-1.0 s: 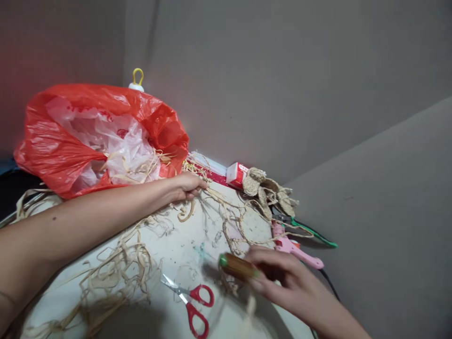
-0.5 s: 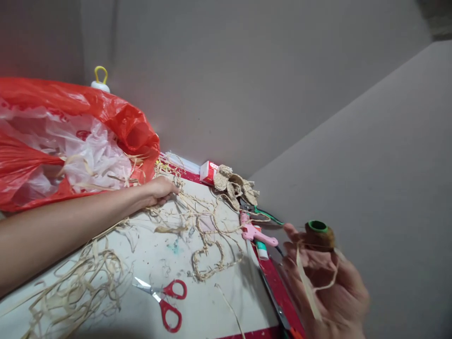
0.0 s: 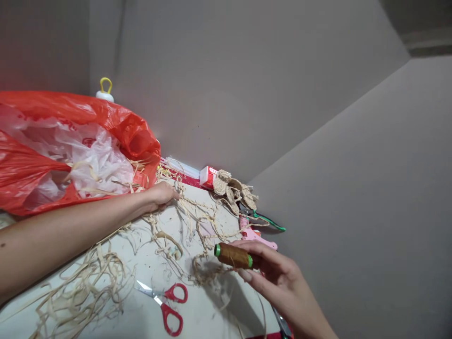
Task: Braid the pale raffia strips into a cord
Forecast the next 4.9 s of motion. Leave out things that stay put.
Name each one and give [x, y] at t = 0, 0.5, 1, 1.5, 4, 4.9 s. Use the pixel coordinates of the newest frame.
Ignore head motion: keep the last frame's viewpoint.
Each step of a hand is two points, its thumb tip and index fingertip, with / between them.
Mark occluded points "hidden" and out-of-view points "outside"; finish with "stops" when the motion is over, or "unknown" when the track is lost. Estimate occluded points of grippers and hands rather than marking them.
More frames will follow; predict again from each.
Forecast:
brown thread spool with green core: [234, 255] [242, 244] [296, 214] hidden hidden hidden
right hand: [240, 269]/[234, 249] [253, 246]/[237, 250] [300, 218]/[301, 228] [252, 174]/[251, 174] [318, 316]/[306, 326] [262, 211]/[266, 216]

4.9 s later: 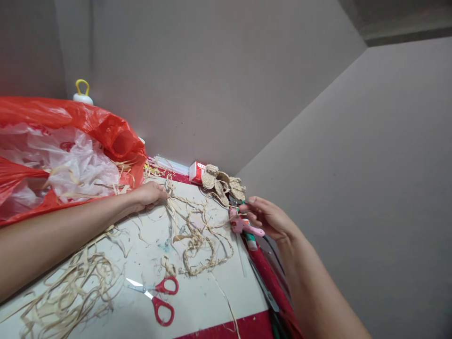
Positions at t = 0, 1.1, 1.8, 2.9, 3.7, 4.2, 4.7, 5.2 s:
right hand: [246, 201]/[251, 206] [401, 107]/[356, 95] [285, 152]/[279, 153] [168, 199]/[172, 207] [164, 200]/[166, 209] [167, 197]/[170, 206] [164, 205]/[171, 214] [169, 205]/[173, 211]

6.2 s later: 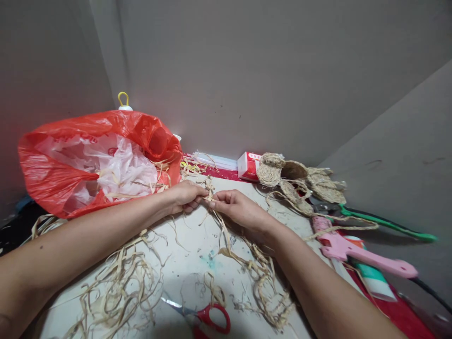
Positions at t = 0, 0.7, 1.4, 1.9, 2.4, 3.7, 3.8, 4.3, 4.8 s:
left hand: [207, 194]/[198, 196] [208, 203]/[204, 205] [211, 202]/[207, 208] [214, 201]/[204, 202] [215, 197]/[206, 200] [207, 198]/[202, 202] [209, 200]/[204, 206] [207, 222]/[211, 221] [199, 189]/[201, 189]
right hand: [205, 203]/[215, 211] [209, 207]/[216, 214] [211, 204]/[214, 214] [206, 211]/[204, 220] [224, 186]/[229, 198] [207, 197]/[213, 204] [207, 197]/[219, 204] [206, 196]/[211, 205] [211, 193]/[219, 201]

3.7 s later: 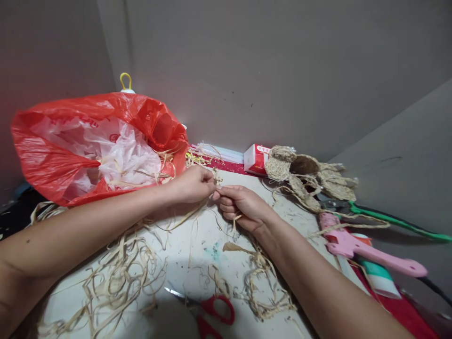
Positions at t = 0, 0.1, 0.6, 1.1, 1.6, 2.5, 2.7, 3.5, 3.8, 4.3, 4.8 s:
single pale raffia strip: hidden hidden hidden hidden hidden [164, 155] [165, 155] [190, 101] [203, 202] [203, 200] [204, 196]
left hand: [213, 189]/[208, 194] [215, 192]/[209, 198] [213, 214]/[217, 213] [206, 180]/[208, 180] [211, 196]/[203, 203] [163, 151]/[163, 153] [167, 154]/[164, 155] [192, 97]/[192, 104] [185, 216]/[201, 219] [199, 202]/[188, 204] [203, 195]/[202, 200]

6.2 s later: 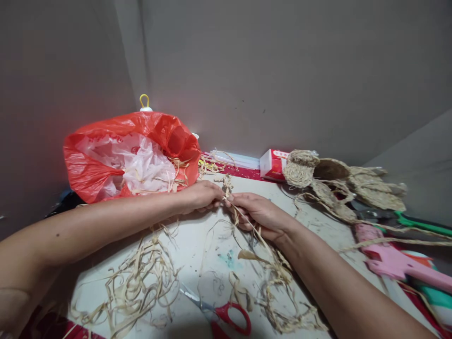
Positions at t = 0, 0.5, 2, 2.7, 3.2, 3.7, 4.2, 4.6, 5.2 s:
left hand: [224, 201]/[227, 203] [228, 200]/[226, 205] [228, 204]/[228, 208] [231, 201]/[218, 201] [228, 200]/[226, 203] [231, 201]/[229, 206] [221, 204]/[219, 210] [226, 213]/[228, 220] [194, 196]/[187, 208]
right hand: [225, 203]/[231, 207] [227, 202]/[232, 206] [233, 206]/[233, 217] [229, 213]/[228, 220] [243, 186]/[247, 207] [225, 194]/[232, 209] [224, 201]/[228, 209] [222, 200]/[237, 206] [227, 205]/[232, 208]

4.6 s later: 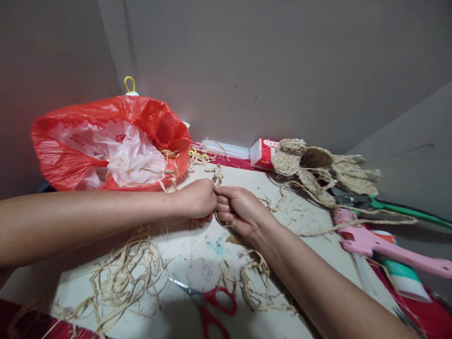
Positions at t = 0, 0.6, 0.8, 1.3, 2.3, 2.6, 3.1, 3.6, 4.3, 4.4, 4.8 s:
left hand: [215, 202]/[217, 209] [182, 186]/[175, 199] [162, 158]/[163, 166] [219, 194]/[221, 199] [219, 194]/[216, 201] [222, 195]/[218, 200] [224, 191]/[218, 195] [219, 188]/[213, 190] [217, 192]/[212, 195] [217, 191]/[212, 196] [211, 195]/[214, 205]
right hand: [210, 190]/[226, 195] [215, 194]/[221, 197] [218, 194]/[221, 198] [218, 193]/[222, 199] [226, 199]/[231, 208] [219, 198]/[215, 209] [206, 241]/[203, 244] [222, 174]/[225, 190] [215, 192]/[229, 199] [216, 192]/[229, 198] [210, 190]/[222, 200]

